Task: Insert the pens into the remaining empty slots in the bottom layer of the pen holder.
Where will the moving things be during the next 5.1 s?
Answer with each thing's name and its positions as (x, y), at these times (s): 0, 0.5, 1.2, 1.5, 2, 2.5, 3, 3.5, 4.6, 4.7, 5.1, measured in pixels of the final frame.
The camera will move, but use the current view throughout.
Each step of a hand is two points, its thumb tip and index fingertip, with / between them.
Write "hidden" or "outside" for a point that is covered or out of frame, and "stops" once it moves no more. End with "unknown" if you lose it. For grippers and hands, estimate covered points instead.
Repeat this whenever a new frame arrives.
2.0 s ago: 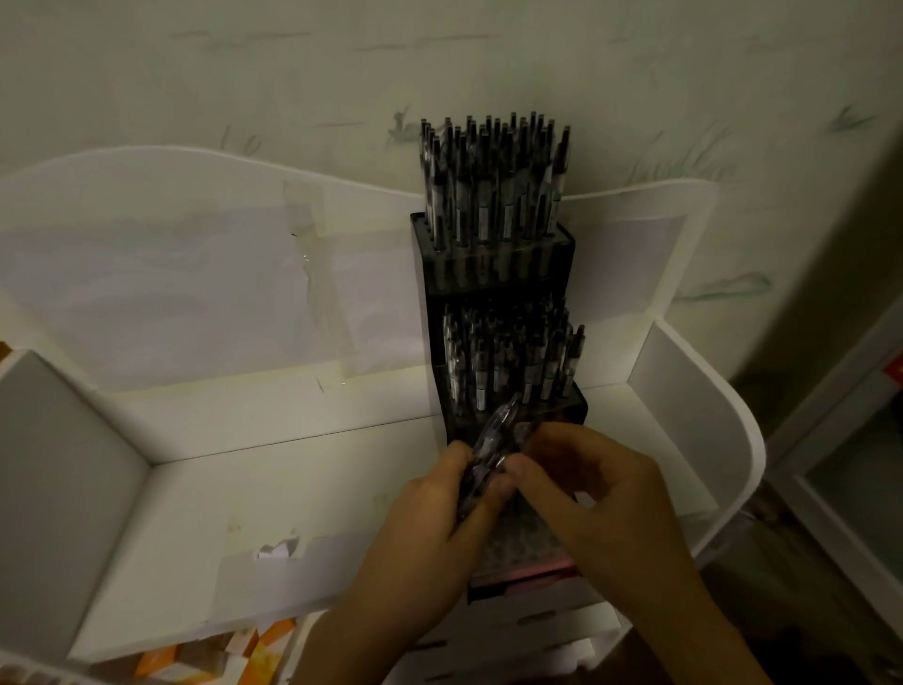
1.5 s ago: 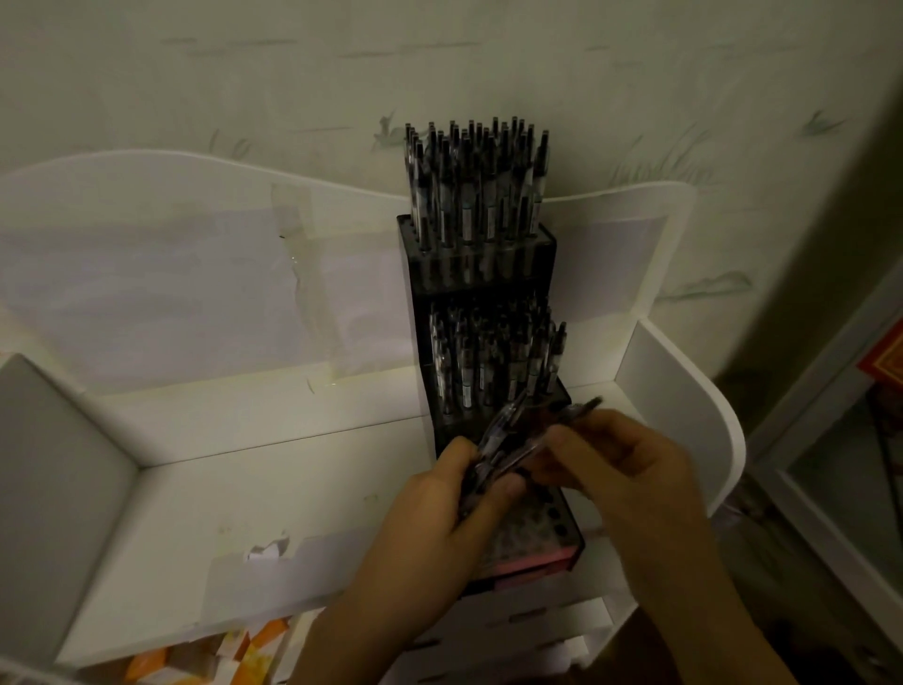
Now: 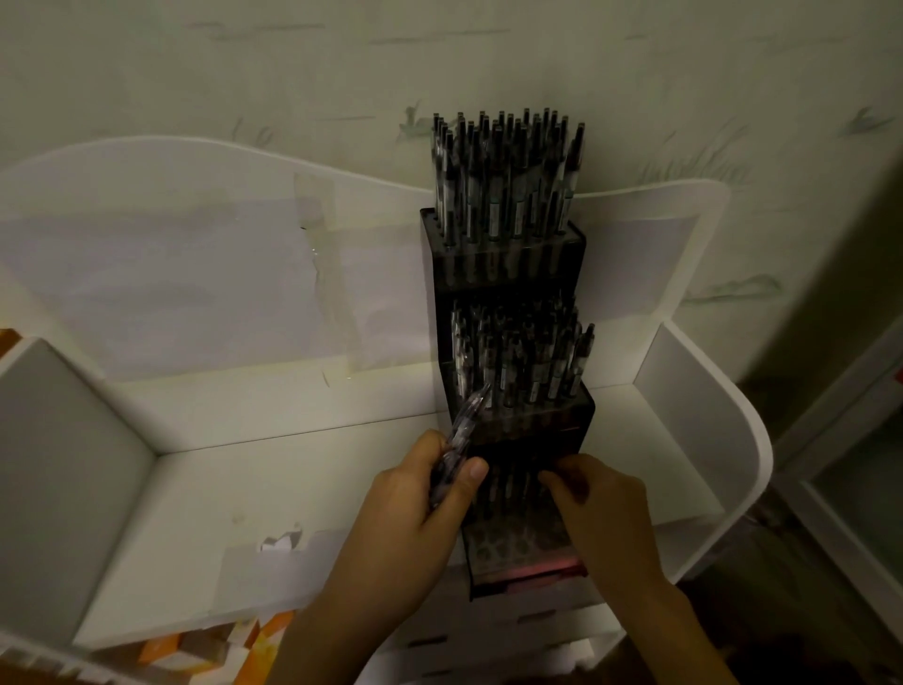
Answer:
small bunch of black pens: (454, 449) (485, 454) (501, 481) (470, 466) (448, 459) (444, 453) (448, 458) hidden hidden hidden hidden
black gel pen: hidden hidden (553, 439) (632, 419) (585, 451) (556, 476) hidden hidden hidden hidden hidden
black gel pen: hidden hidden hidden hidden hidden hidden hidden (443, 454) (492, 488) (489, 491) (472, 485)
left hand: (484, 462)/(467, 485) (514, 478)/(494, 490) (546, 477)/(534, 494) (509, 451)/(495, 481) (485, 441)/(477, 467) (478, 434)/(475, 458) (483, 442)/(476, 463) (466, 458)/(473, 454) (388, 475)/(383, 427) stops
right hand: (543, 471)/(544, 463) (558, 443)/(556, 424) (578, 416)/(568, 418) (660, 391)/(662, 402) (585, 443)/(591, 438) (557, 466)/(563, 466) (571, 467)/(579, 460) (438, 474)/(449, 438) (496, 475)/(502, 470) (493, 479)/(498, 476) (466, 487)/(474, 488)

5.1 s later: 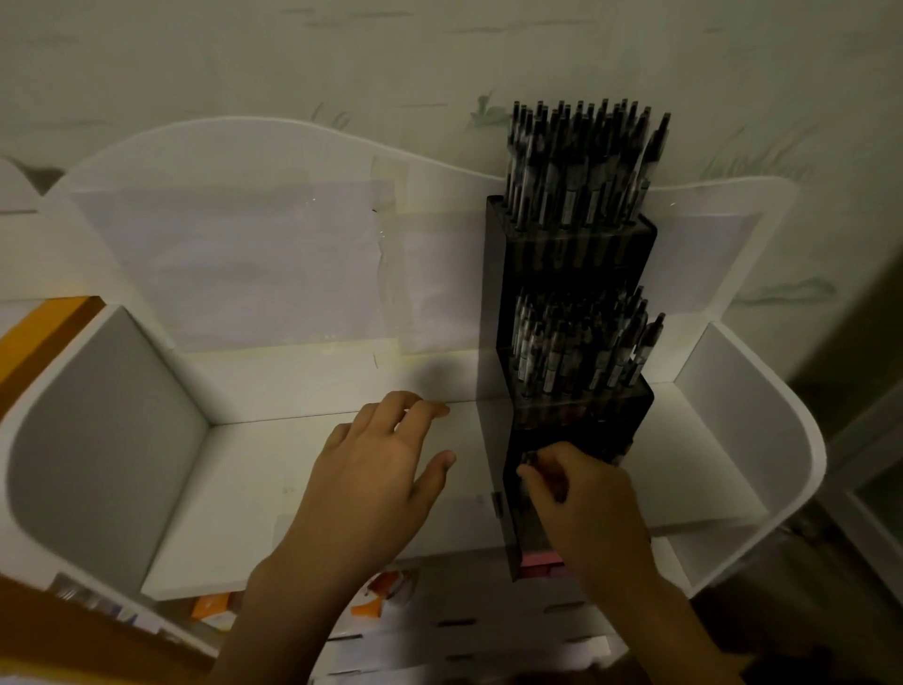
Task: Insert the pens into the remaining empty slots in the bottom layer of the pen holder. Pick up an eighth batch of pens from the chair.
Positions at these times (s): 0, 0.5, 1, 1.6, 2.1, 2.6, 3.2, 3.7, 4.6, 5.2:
left hand: (451, 447)/(445, 399) (452, 442)/(444, 392) (407, 462)/(392, 414) outside outside outside outside outside outside outside
right hand: (522, 467)/(529, 470) (520, 475)/(539, 459) (440, 461)/(437, 406) outside outside outside outside outside outside outside

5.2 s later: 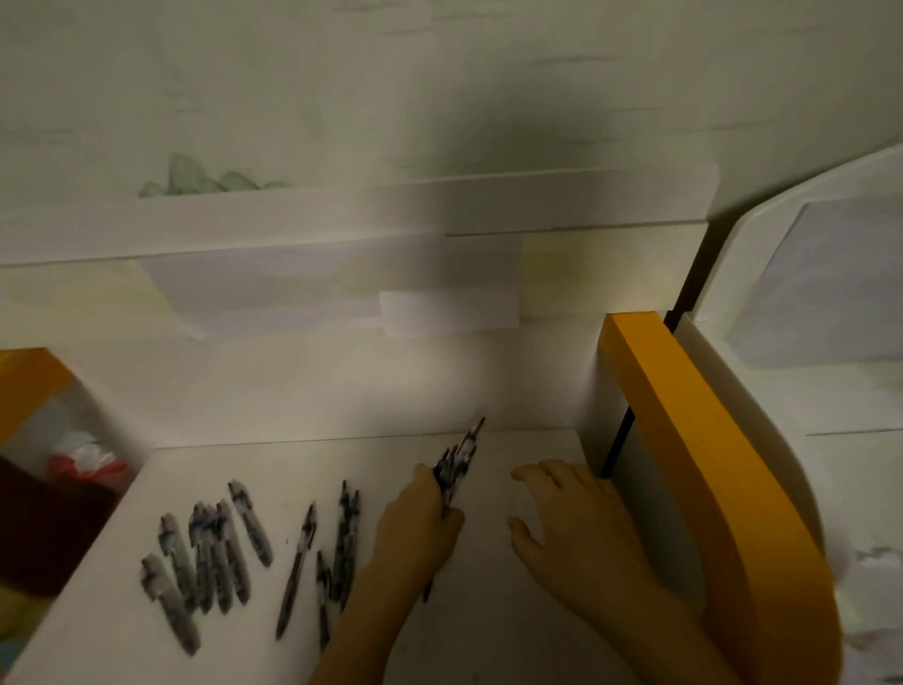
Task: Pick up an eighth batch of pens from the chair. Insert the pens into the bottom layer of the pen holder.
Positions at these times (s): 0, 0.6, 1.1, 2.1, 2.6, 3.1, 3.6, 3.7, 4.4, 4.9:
bunch of black pens: (450, 473) (407, 470) outside outside outside outside outside outside outside outside
left hand: (457, 500)/(439, 492) (416, 497)/(392, 463) outside/(892, 633) outside outside outside outside outside outside outside
right hand: (502, 505)/(504, 452) (471, 544)/(467, 454) outside outside outside outside outside outside outside outside

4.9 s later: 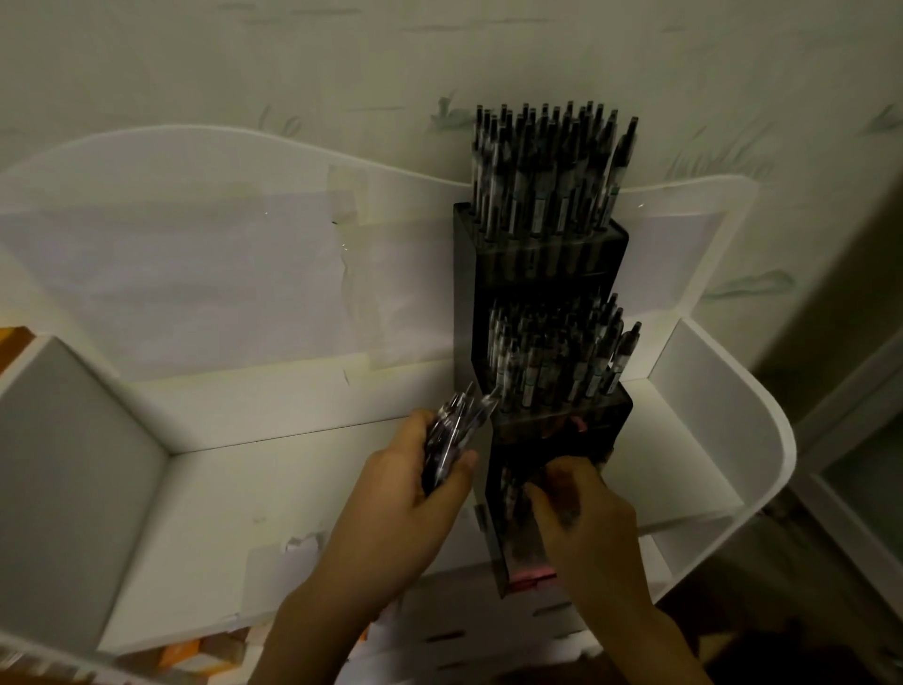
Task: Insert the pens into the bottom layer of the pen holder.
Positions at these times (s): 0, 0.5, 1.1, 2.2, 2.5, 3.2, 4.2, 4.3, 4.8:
bunch of black pens: (450, 438) (471, 442) (482, 445) (481, 450) (467, 447) (470, 439) (511, 448) (511, 453) (519, 457)
black gel pen: hidden hidden hidden (655, 440) (598, 470) (551, 482) hidden hidden hidden
black gel pen: hidden hidden hidden hidden hidden hidden hidden (534, 426) (591, 431)
left hand: (476, 450)/(466, 450) (493, 455)/(490, 456) (503, 462)/(496, 463) (507, 459)/(499, 474) (497, 454)/(490, 468) (497, 444)/(493, 456) (542, 459)/(534, 465) (545, 460)/(539, 463) (561, 473)/(544, 467)
right hand: (524, 491)/(535, 473) (516, 489)/(535, 494) (524, 495)/(544, 471) (683, 423)/(688, 434) (590, 464)/(602, 466) (540, 472)/(553, 469) (547, 443)/(533, 407) (542, 438)/(524, 410) (631, 407)/(606, 409)

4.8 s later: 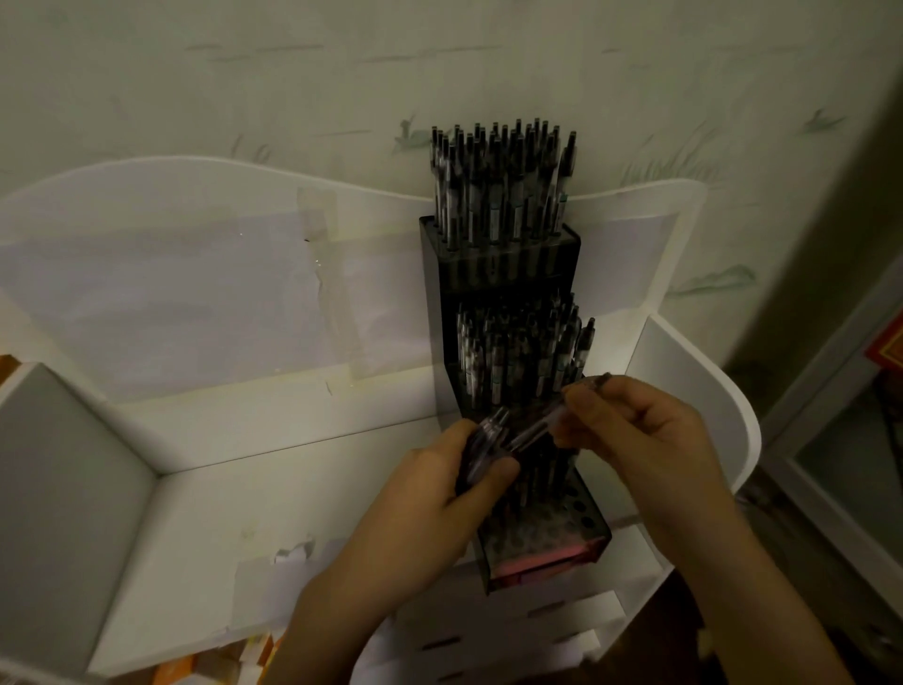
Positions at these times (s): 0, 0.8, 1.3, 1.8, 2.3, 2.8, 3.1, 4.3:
bunch of black pens: (481, 448) (444, 443) (450, 441) (478, 447) (496, 452) (483, 425) (482, 419) (472, 432)
black gel pen: (547, 419) (564, 457) (539, 482) hidden hidden hidden hidden hidden
black gel pen: hidden hidden hidden hidden (522, 434) (621, 409) (602, 445) (567, 471)
left hand: (518, 459)/(507, 457) (476, 447)/(463, 464) (479, 446)/(467, 466) (513, 459)/(494, 463) (529, 460)/(519, 444) (524, 446)/(492, 447) (505, 422)/(491, 438) (487, 440)/(496, 442)
right hand: (580, 394)/(561, 398) (557, 457)/(564, 453) (535, 475)/(542, 465) (553, 443)/(560, 433) (517, 449)/(520, 430) (666, 378)/(672, 374) (610, 428)/(626, 425) (559, 461)/(574, 457)

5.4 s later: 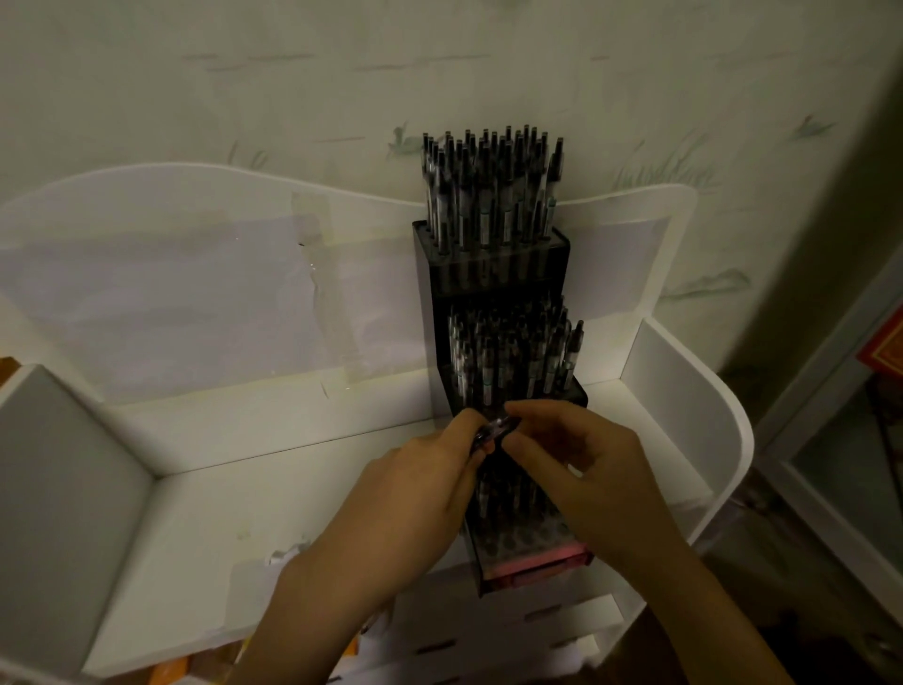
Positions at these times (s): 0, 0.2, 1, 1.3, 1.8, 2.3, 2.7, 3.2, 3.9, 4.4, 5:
black gel pen: (501, 428) (502, 439) (594, 450) (580, 462) (570, 470) (569, 462) (569, 462) (569, 462) (569, 462) (569, 462) hidden
black gel pen: hidden hidden (461, 463) (449, 477) (437, 479) (431, 489) (431, 492) (517, 463) (490, 500) (489, 513) hidden
left hand: (485, 447)/(496, 426) (492, 457)/(499, 438) (497, 449)/(480, 461) (495, 453)/(480, 461) (489, 463)/(465, 460) (480, 469)/(453, 467) (473, 483)/(444, 467) (430, 456)/(437, 427) (400, 460)/(409, 425) (390, 466)/(398, 430) (412, 492)/(417, 437)
right hand: (514, 442)/(507, 409) (513, 450)/(502, 428) (605, 436)/(606, 421) (591, 447)/(589, 433) (572, 464)/(571, 454) (476, 515)/(482, 487) (429, 515)/(426, 509) (509, 486)/(503, 472) (484, 520)/(483, 505) (481, 535)/(490, 526) (490, 496)/(500, 471)

